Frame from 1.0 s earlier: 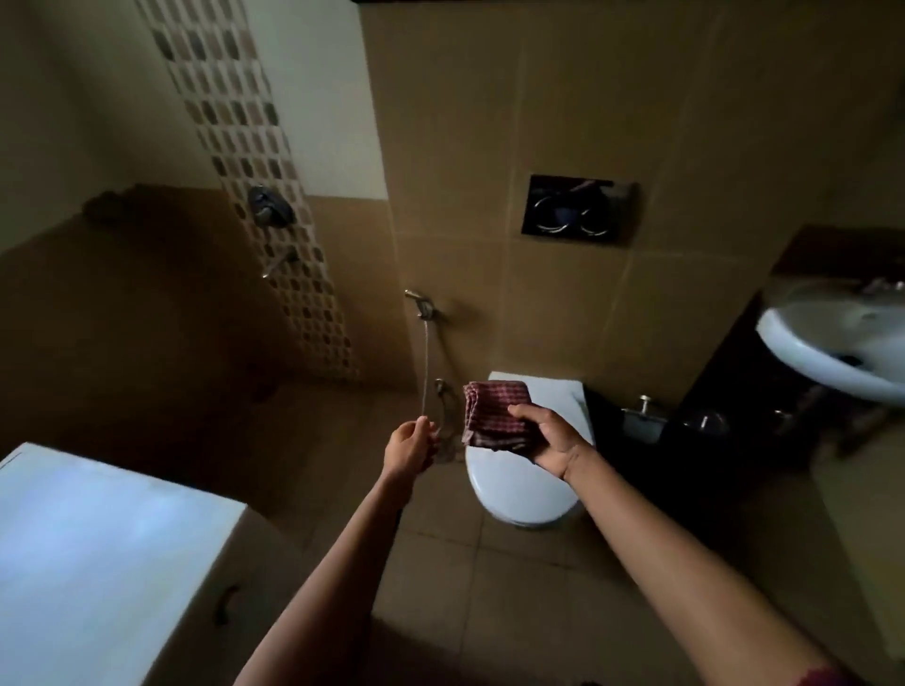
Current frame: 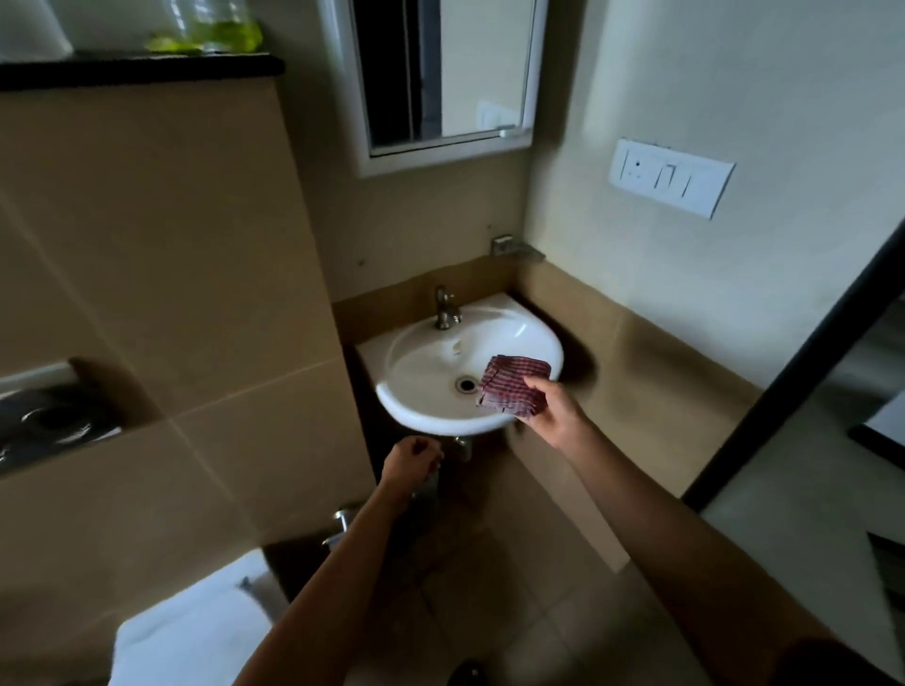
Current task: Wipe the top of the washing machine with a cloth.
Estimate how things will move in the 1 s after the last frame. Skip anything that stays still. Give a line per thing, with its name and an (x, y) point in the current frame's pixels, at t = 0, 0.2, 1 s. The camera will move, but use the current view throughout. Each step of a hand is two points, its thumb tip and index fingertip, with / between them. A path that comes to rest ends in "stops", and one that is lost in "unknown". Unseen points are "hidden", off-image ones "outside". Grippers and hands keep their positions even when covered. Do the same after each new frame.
red checkered cloth: (512, 385) (527, 338) (525, 243)
left hand: (438, 447)/(440, 463) (455, 389)/(458, 390) (478, 303)/(479, 305)
right hand: (519, 386)/(511, 380) (535, 337)/(526, 335) (532, 239)/(527, 238)

